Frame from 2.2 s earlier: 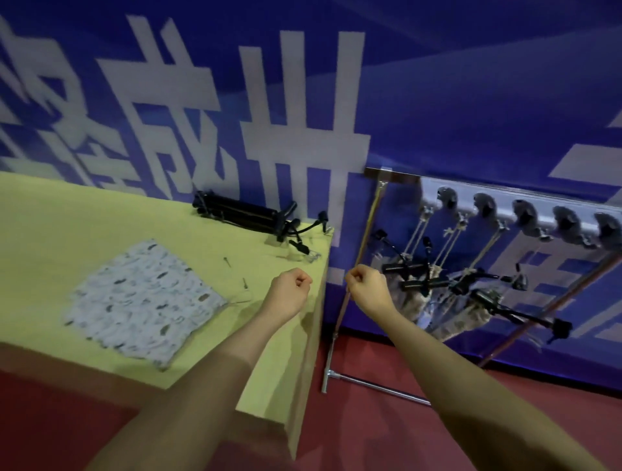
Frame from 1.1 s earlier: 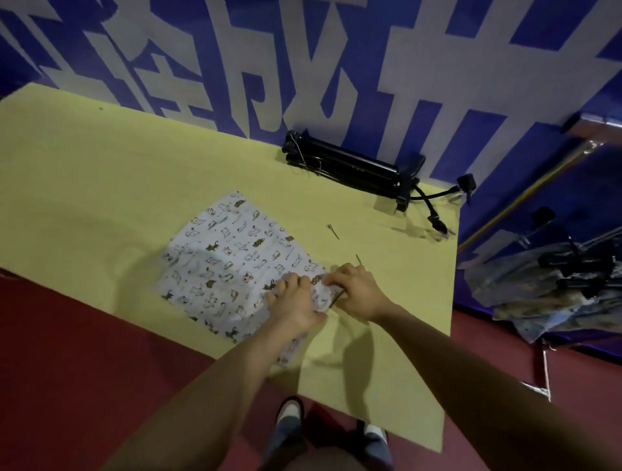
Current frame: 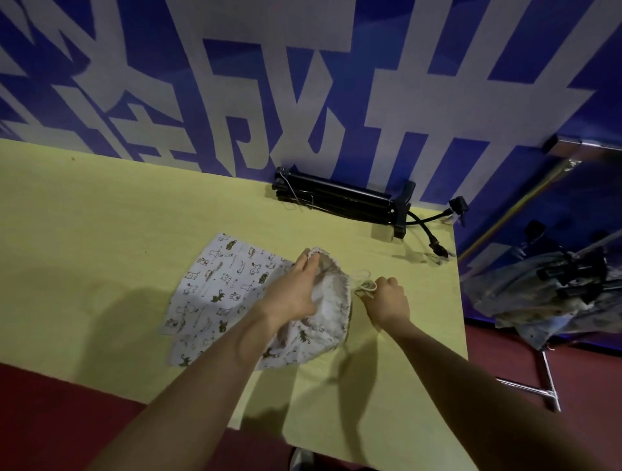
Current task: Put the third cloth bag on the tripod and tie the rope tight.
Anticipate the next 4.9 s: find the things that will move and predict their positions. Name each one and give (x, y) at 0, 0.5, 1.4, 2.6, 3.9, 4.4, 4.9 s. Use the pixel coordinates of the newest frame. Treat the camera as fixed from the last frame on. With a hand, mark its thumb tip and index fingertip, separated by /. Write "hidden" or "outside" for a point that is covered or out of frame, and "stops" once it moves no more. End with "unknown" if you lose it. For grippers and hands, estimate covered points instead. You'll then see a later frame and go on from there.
white patterned drawstring cloth bag: (277, 311) (288, 309) (295, 293) (294, 282) (288, 301) (303, 305) (294, 300)
black tripod-like hand pump with hose: (345, 202) (345, 202) (345, 202) (349, 186) (377, 250) (369, 204) (323, 176)
left hand: (310, 303)/(315, 246) (310, 291)/(318, 241) (305, 236)/(302, 214) (291, 234)/(292, 205) (269, 263)/(286, 211) (320, 246)/(309, 234) (296, 239)/(286, 226)
right hand: (363, 293)/(376, 288) (342, 262)/(343, 262) (348, 219)/(349, 209) (352, 195)/(359, 180) (380, 251)/(366, 232) (351, 225)/(330, 205) (303, 249)/(311, 249)

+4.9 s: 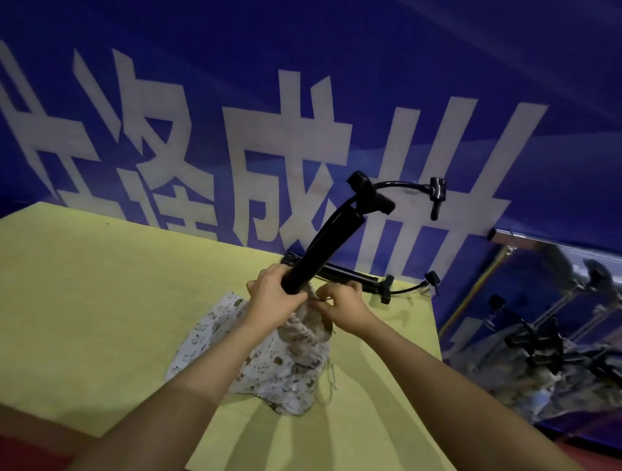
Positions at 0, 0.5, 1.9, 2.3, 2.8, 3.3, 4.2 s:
white patterned drawstring cloth bag: (296, 345) (290, 348) (255, 329) (262, 337) (261, 309) (274, 327) (406, 338)
black tripod-like hand pump with hose: (326, 243) (309, 250) (277, 244) (266, 259) (274, 255) (281, 252) (374, 243)
left hand: (304, 287)/(298, 276) (290, 290)/(279, 279) (267, 239)/(259, 198) (269, 234)/(264, 225) (274, 235)/(269, 224) (320, 223)/(301, 232) (399, 226)/(382, 217)
right hand: (308, 298)/(313, 300) (327, 270)/(319, 267) (266, 267)/(275, 268) (309, 257)/(300, 245) (309, 167)/(314, 202) (283, 158)/(307, 179) (468, 102)/(484, 156)

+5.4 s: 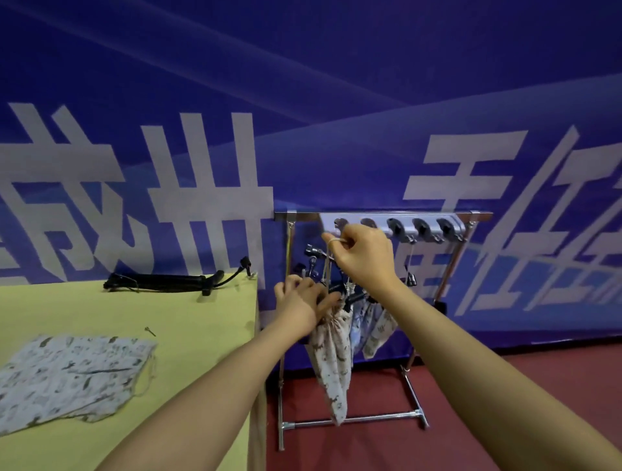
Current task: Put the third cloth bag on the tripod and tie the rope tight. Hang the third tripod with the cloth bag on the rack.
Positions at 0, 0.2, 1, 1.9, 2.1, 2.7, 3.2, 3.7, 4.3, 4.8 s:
white patterned drawstring cloth bag: (331, 359) (332, 358) (410, 356) (420, 295) (416, 306) (412, 315) (412, 315) (412, 315) hidden hidden
white patterned drawstring cloth bag: (73, 379) (73, 379) (73, 379) (73, 379) (73, 379) (73, 379) (73, 379) (73, 379) (73, 379) (38, 366)
black tripod-like hand pump with hose: (333, 299) (337, 339) (423, 342) (424, 299) (421, 308) (421, 302) (421, 302) (421, 302) hidden hidden
left hand: (337, 291)/(325, 298) (346, 287)/(338, 293) (427, 292)/(429, 295) (430, 244)/(438, 248) (428, 252)/(431, 260) (408, 259)/(411, 261) (298, 293)/(305, 295) (187, 320)/(190, 317) (123, 348)/(125, 345) (136, 357)/(126, 360)
right hand: (325, 234)/(353, 252) (339, 257)/(363, 270) (434, 269)/(455, 275) (446, 237)/(445, 241) (444, 245)/(447, 251) (428, 257)/(429, 262) (329, 285)/(331, 292) (225, 304)/(222, 310) (168, 320)/(159, 326) (143, 344)/(144, 346)

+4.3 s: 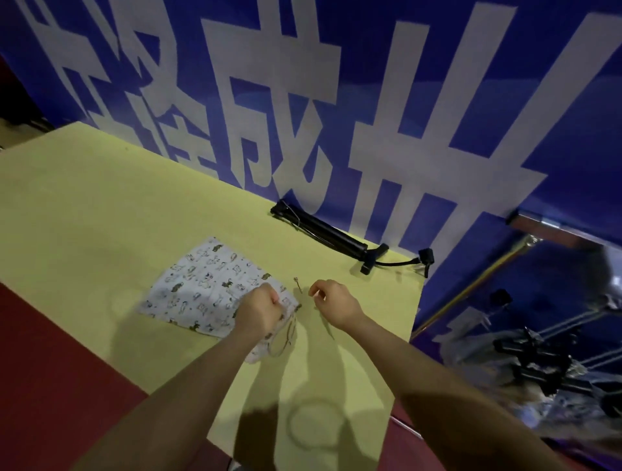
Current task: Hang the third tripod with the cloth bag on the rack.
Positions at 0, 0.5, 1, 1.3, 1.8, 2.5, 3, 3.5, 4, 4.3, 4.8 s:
white patterned drawstring cloth bag: (214, 291) (215, 292) (213, 285) (207, 273) (211, 273) (216, 263) (220, 258) (217, 263) (215, 261) (214, 258) (208, 268)
black tripod-like hand pump with hose: (326, 233) (326, 233) (326, 233) (326, 233) (326, 233) (326, 233) (327, 237) (323, 257) (330, 256) (325, 260) (308, 263)
left hand: (272, 304)/(276, 304) (280, 315)/(270, 308) (245, 287)/(268, 276) (238, 261)/(249, 224) (254, 278)/(268, 235) (268, 256)/(273, 219) (266, 235)/(275, 219) (252, 241)/(264, 234) (258, 253)/(270, 228) (259, 255)/(262, 223) (231, 257)/(241, 208)
right hand: (321, 295)/(309, 294) (289, 301)/(288, 300) (283, 263)/(284, 267) (303, 275)/(305, 274) (292, 263)/(292, 266) (280, 256)/(276, 258) (314, 237)/(328, 218) (305, 247)/(315, 237) (305, 254)/(317, 245) (300, 260)/(307, 250) (284, 270)/(293, 258)

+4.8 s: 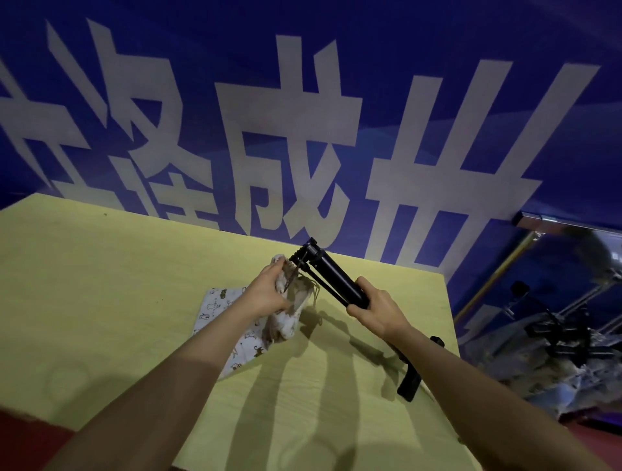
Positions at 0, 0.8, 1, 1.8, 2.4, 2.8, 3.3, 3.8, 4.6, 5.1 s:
white patterned drawstring cloth bag: (251, 322) (258, 312) (258, 308) (290, 312) (305, 305) (295, 317) (301, 282) (305, 290) (313, 285) (309, 285)
black tripod-like hand pump with hose: (352, 294) (374, 290) (374, 268) (328, 234) (327, 232) (330, 244) (318, 218) (320, 225) (306, 219) (311, 224)
left hand: (287, 304)/(282, 254) (313, 298)/(316, 256) (321, 285)/(317, 264) (302, 272)/(293, 270) (303, 271)/(293, 268) (292, 296)/(301, 259) (302, 229)/(292, 192) (313, 209)/(305, 195) (307, 201)/(293, 199) (315, 200)/(308, 187)
right hand: (345, 306)/(349, 292) (337, 291)/(331, 271) (343, 285)/(333, 266) (332, 285)/(333, 290) (338, 240)/(338, 229) (324, 240)/(327, 236) (306, 237)/(320, 231) (313, 245)/(323, 233) (379, 172)/(378, 171) (349, 150)/(350, 148)

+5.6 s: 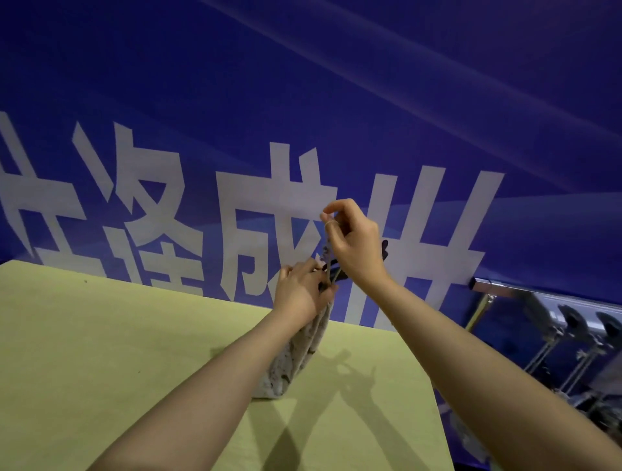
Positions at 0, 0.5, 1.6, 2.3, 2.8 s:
white patterned drawstring cloth bag: (296, 350) (320, 356) outside outside outside
black tripod-like hand pump with hose: (316, 282) (341, 291) outside outside outside
left hand: (338, 277)/(328, 283) (350, 286)/(340, 284) outside outside outside
right hand: (325, 213)/(326, 211) (384, 215)/(383, 212) outside outside outside

